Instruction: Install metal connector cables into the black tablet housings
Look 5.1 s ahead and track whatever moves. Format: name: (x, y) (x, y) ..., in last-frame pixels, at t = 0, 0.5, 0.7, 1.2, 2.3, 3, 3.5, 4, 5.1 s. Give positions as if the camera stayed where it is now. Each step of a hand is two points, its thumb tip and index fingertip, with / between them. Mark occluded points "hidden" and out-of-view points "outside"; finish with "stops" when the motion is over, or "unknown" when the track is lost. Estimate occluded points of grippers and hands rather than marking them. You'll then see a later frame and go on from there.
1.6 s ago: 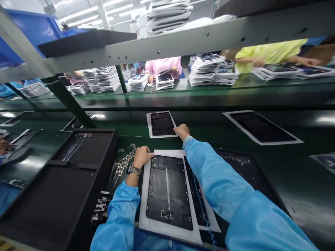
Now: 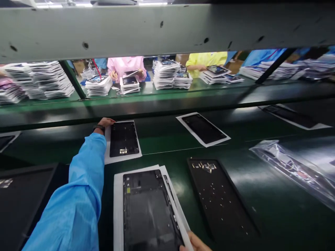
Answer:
black tablet housing on white sheet: (124, 139) (109, 152) (84, 174) stops
black tablet housing on white sheet: (138, 180) (144, 234) (145, 237) stops
flex cable with metal connector: hidden hidden hidden (95, 192) hidden (129, 250) (132, 241) (129, 246) (129, 245)
left hand: (116, 122)/(115, 123) (101, 146)/(99, 147) (97, 180)/(93, 181) (98, 183)/(95, 182) unknown

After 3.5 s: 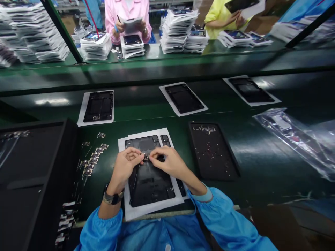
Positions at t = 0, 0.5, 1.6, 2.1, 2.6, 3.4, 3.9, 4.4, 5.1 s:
flex cable with metal connector: (138, 172) (136, 175) (136, 174) (137, 175) (137, 177) (129, 160) (147, 172) (155, 169) (155, 168)
left hand: (147, 154)/(141, 154) (147, 157)/(143, 156) (146, 160)/(144, 159) (147, 159)/(143, 158) (148, 161)/(145, 160) (113, 173)/(109, 159) (148, 186)/(145, 182) (157, 187)/(152, 184) (156, 185)/(155, 181)
right hand: (150, 158)/(150, 161) (148, 162)/(150, 164) (149, 163)/(151, 166) (149, 163)/(150, 166) (149, 166)/(150, 167) (162, 173)/(165, 176) (162, 185)/(158, 182) (165, 184)/(161, 184) (161, 185)/(159, 189)

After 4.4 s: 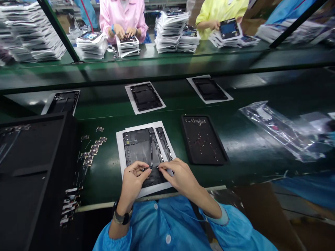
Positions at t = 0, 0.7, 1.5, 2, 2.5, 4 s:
flex cable with metal connector: (151, 155) (150, 155) (150, 157) (150, 159) (152, 160) (155, 162)
left hand: (153, 169)/(149, 167) (152, 168)/(151, 166) (152, 170)/(152, 166) (154, 171)/(151, 169) (155, 172)/(151, 170) (158, 173)/(154, 171)
right hand: (161, 169)/(157, 169) (157, 169)/(155, 172) (156, 171)/(156, 175) (156, 173)/(156, 178) stops

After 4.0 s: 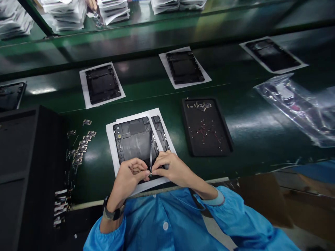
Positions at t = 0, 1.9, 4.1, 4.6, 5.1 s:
black tablet housing on white sheet: (136, 147) (136, 151) (25, 87) stops
black tablet housing on white sheet: (102, 84) (81, 84) (137, 157) stops
flex cable with metal connector: (151, 155) (139, 151) hidden hidden hidden
left hand: (152, 171)/(148, 169) (108, 120)/(109, 121) outside (86, 139)/(86, 135) (95, 138)/(88, 135)
right hand: (151, 172)/(152, 175) (90, 74)/(94, 79) unknown

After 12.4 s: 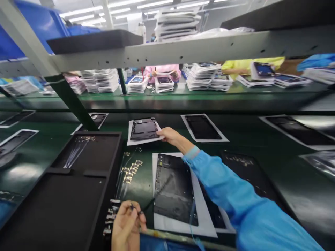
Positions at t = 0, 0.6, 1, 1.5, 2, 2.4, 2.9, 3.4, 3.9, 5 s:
black tablet housing on white sheet: (144, 130) (169, 187) (167, 185) (165, 181) stops
flex cable with metal connector: (148, 203) (163, 180) (166, 178) (176, 184) (178, 187) (179, 186) (180, 186) stops
left hand: (136, 210)/(135, 207) (160, 192)/(150, 188) (169, 190)/(160, 188) (176, 196)/(171, 195) (177, 197)/(173, 196) (178, 197)/(173, 195) (180, 199)/(175, 197) stops
right hand: (154, 133)/(154, 137) (190, 199)/(188, 197) (181, 193)/(180, 193) (180, 200)/(179, 205) (181, 203)/(180, 208) (182, 201)/(181, 207) (182, 202)/(183, 208) (184, 202)/(183, 208) (185, 201)/(182, 208) (186, 199)/(185, 203)

